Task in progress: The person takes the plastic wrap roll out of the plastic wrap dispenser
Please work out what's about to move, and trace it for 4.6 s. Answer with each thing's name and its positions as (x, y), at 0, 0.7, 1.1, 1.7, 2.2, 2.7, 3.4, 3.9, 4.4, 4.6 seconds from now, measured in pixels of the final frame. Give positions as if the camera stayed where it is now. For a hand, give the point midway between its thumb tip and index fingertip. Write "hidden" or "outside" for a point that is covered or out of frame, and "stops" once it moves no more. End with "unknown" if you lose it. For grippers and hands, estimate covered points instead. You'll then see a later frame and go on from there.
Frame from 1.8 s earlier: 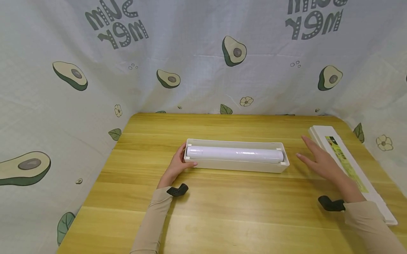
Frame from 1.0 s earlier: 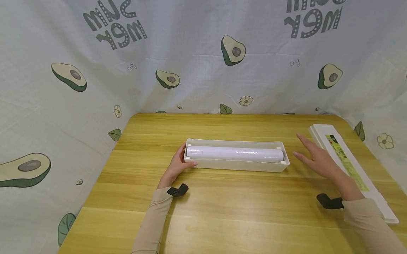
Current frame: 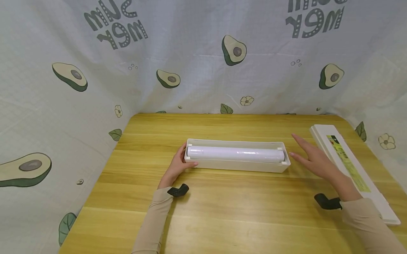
right hand: (300, 144) (296, 144) (292, 145) (288, 146) (284, 148) (281, 150) (273, 153) (267, 153) (263, 154) (260, 154)

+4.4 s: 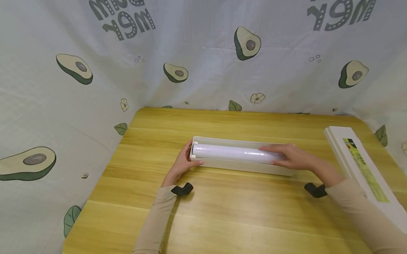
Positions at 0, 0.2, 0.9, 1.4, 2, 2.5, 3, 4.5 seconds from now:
plastic wrap roll: (242, 153) (242, 153) (241, 154) (242, 153) (241, 153) (243, 150) (244, 148) (260, 145)
right hand: (273, 157) (270, 157) (269, 157) (268, 156) (271, 156) (275, 155) (278, 155) (297, 157)

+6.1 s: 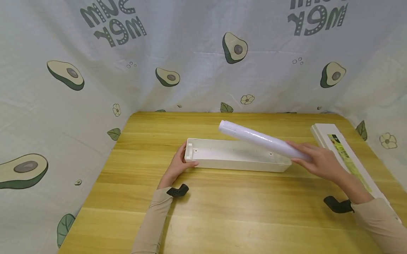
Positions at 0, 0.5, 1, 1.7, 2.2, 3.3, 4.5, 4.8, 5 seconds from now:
plastic wrap roll: (265, 141) (269, 140) (275, 139) (282, 139) (286, 139) (298, 141) (304, 143) (307, 143) (309, 143)
right hand: (299, 153) (305, 153) (309, 153) (315, 155) (318, 155) (329, 158) (335, 159) (336, 161) (337, 161)

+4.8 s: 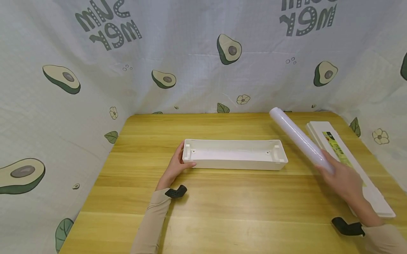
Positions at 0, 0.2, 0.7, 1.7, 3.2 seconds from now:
plastic wrap roll: (301, 140) (303, 140) (305, 141) (312, 144) (312, 144)
right hand: (330, 157) (331, 158) (332, 158) (338, 158) (336, 160)

